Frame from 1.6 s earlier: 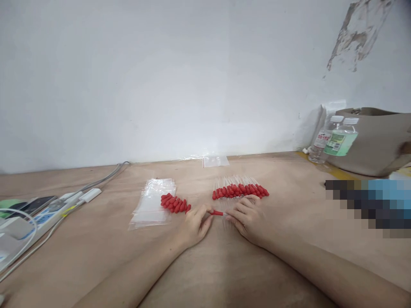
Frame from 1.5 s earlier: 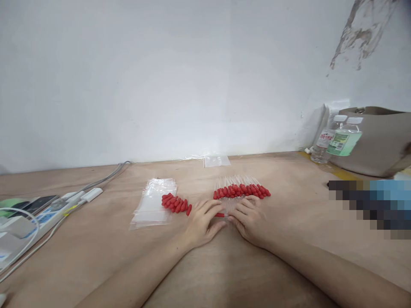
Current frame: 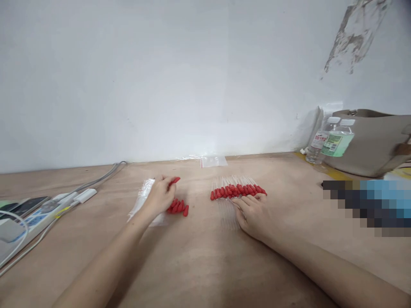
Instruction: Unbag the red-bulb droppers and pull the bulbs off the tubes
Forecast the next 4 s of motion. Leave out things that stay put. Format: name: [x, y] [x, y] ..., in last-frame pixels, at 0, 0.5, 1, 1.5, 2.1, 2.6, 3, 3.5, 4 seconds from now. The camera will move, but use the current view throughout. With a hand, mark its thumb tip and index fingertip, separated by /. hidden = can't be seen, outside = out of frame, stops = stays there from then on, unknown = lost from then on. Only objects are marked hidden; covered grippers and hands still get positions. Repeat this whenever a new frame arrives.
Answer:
red rubber dropper bulb: [175, 181] [163, 196] hidden hidden hidden hidden hidden hidden hidden
clear dropper tube: [232, 202] [225, 212] hidden hidden hidden hidden hidden hidden hidden
red rubber dropper bulb: [213, 196] [213, 196] [213, 196] [210, 194] [210, 211] [214, 217] [214, 223] [214, 227] [176, 184]
clear dropper tube: hidden hidden hidden [211, 183] [223, 210] [225, 218] [223, 223] [225, 226] [225, 200]
left hand: [175, 184]/[180, 179] [168, 194]/[166, 193] [203, 199]/[201, 198] [209, 191]/[207, 187] [206, 216]/[210, 212] [218, 219]/[218, 217] [218, 222]/[217, 223] [216, 226]/[216, 228] [180, 186]/[182, 185]
right hand: [239, 206]/[232, 204] [225, 219]/[228, 211] [224, 222]/[223, 207] [229, 221]/[225, 214] [228, 217]/[223, 206] [225, 219]/[225, 219] [228, 222]/[229, 224] [235, 225]/[228, 224] [233, 206]/[227, 205]

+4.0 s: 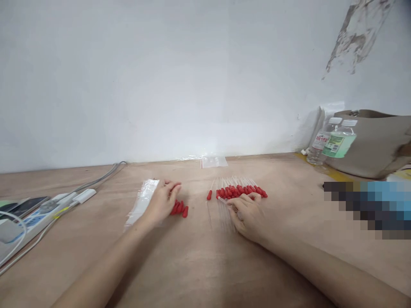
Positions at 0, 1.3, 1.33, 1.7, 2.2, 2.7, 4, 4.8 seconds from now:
red rubber dropper bulb: [209, 196] [210, 193] [210, 193] [204, 195] [209, 213] [210, 217] [207, 225] [207, 225]
clear dropper tube: [213, 184] [213, 183] [213, 183] [216, 184] [221, 212] [219, 217] [216, 225] [216, 224]
left hand: [180, 188]/[182, 186] [213, 193]/[206, 197] [214, 194]/[206, 198] [201, 198]/[199, 200] [203, 216]/[204, 213] [213, 219]/[217, 215] [207, 226]/[211, 229] [208, 225]/[210, 228]
right hand: [233, 208]/[227, 207] [217, 224]/[219, 220] [218, 222]/[219, 219] [223, 212]/[222, 195] [223, 212]/[219, 210] [225, 217]/[217, 216] [229, 225]/[217, 222] [224, 225]/[216, 224]

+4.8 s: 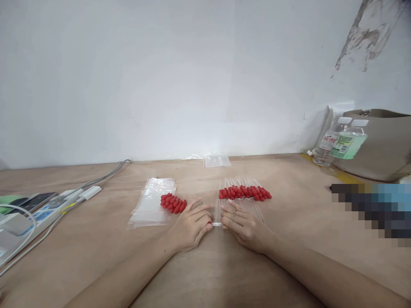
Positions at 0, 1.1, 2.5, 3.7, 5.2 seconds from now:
red rubber dropper bulb: [210, 224] [180, 201] hidden hidden hidden
clear dropper tube: [219, 224] [209, 214] hidden hidden hidden
red rubber dropper bulb: [221, 195] [221, 195] [210, 210] [215, 226] [169, 192]
clear dropper tube: hidden hidden [225, 206] [223, 226] [217, 209]
left hand: [211, 225]/[212, 227] [188, 197]/[184, 211] [204, 212]/[205, 209] [217, 225]/[217, 228] [176, 191]/[176, 185]
right hand: [227, 225]/[219, 224] [208, 226]/[211, 219] [231, 214]/[226, 197] [229, 225]/[220, 225] [219, 210]/[221, 216]

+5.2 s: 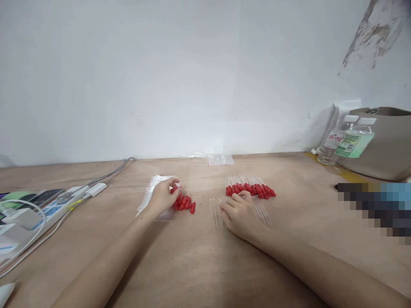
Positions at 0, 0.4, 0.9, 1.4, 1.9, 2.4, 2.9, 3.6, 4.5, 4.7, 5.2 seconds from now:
red rubber dropper bulb: hidden hidden [228, 192] [226, 189] [215, 186] [219, 218] [222, 219] [204, 205] [191, 205] [191, 205] hidden
clear dropper tube: hidden hidden hidden hidden [223, 176] [231, 217] [230, 220] [236, 211] [222, 211] hidden hidden
left hand: [180, 188]/[180, 183] [183, 188]/[182, 188] [200, 192]/[197, 194] [233, 192]/[227, 191] [214, 190]/[213, 188] [210, 223]/[214, 224] [223, 220]/[225, 218] [202, 206]/[206, 203] [200, 206]/[194, 203] [200, 205]/[195, 200] [219, 185]/[213, 182]
right hand: [223, 207]/[225, 213] [213, 222]/[219, 216] [230, 210]/[232, 212] [244, 209]/[245, 215] [246, 207]/[242, 206] [233, 219]/[228, 212] [232, 221]/[228, 221] [242, 212]/[236, 209] [215, 221]/[220, 214] [213, 223]/[220, 215] [234, 218]/[234, 218]

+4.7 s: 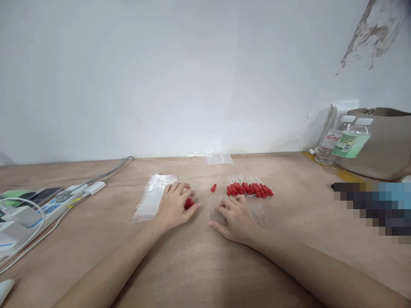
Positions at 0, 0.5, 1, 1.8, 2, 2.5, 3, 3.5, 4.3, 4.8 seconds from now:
red rubber dropper bulb: [213, 187] [214, 186] [203, 207] [213, 220] [212, 222] [195, 200] [169, 180] [161, 188] hidden hidden
clear dropper tube: [218, 177] [218, 178] [219, 202] [222, 220] [223, 222] [233, 199] [208, 206] [208, 212] hidden hidden
red rubber dropper bulb: hidden hidden [204, 196] [204, 196] [204, 196] [204, 196] [204, 196] [204, 196] [198, 183] [162, 185]
left hand: [198, 204]/[193, 199] [218, 185]/[212, 181] [206, 205]/[203, 205] [216, 221]/[214, 221] [216, 221]/[213, 223] [194, 202]/[199, 198] [173, 182]/[169, 179] [167, 182]/[165, 187] [198, 187]/[200, 187] [169, 183]/[165, 184]
right hand: [211, 222]/[218, 214] [232, 216]/[232, 216] [234, 213]/[230, 197] [227, 220]/[226, 223] [229, 221]/[227, 222] [241, 206]/[232, 200] [209, 215]/[208, 216] [197, 240]/[205, 221] [233, 223]/[234, 223] [234, 219]/[235, 223]

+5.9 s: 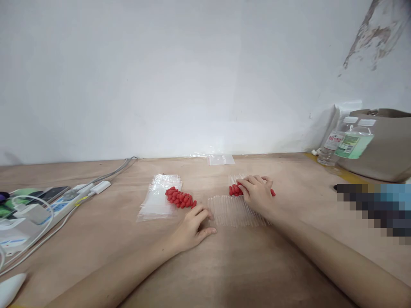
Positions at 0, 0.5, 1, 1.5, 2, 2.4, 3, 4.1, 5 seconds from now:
red rubber dropper bulb: [242, 188] [227, 212] [231, 228] [227, 227] [247, 212] [274, 204] [267, 200] hidden [268, 205]
clear dropper tube: hidden [216, 204] [217, 225] [217, 227] [205, 212] [203, 207] [207, 210] hidden hidden
red rubber dropper bulb: hidden hidden hidden hidden hidden hidden hidden [256, 189] [226, 228]
clear dropper tube: hidden hidden hidden hidden hidden hidden hidden [244, 181] [219, 226]
left hand: [215, 230]/[213, 222] [212, 221]/[215, 205] [215, 226]/[221, 221] [216, 229]/[217, 228] [200, 215]/[203, 214] [196, 209]/[205, 203] [210, 223]/[213, 212] [206, 216]/[211, 200] [220, 230]/[221, 229]
right hand: [243, 184]/[237, 184] [240, 217]/[227, 215] [226, 234]/[223, 223] [227, 227]/[232, 230] [247, 214]/[244, 214] [276, 207]/[273, 202] [266, 203]/[268, 204] [255, 193]/[248, 188] [228, 231]/[225, 230]

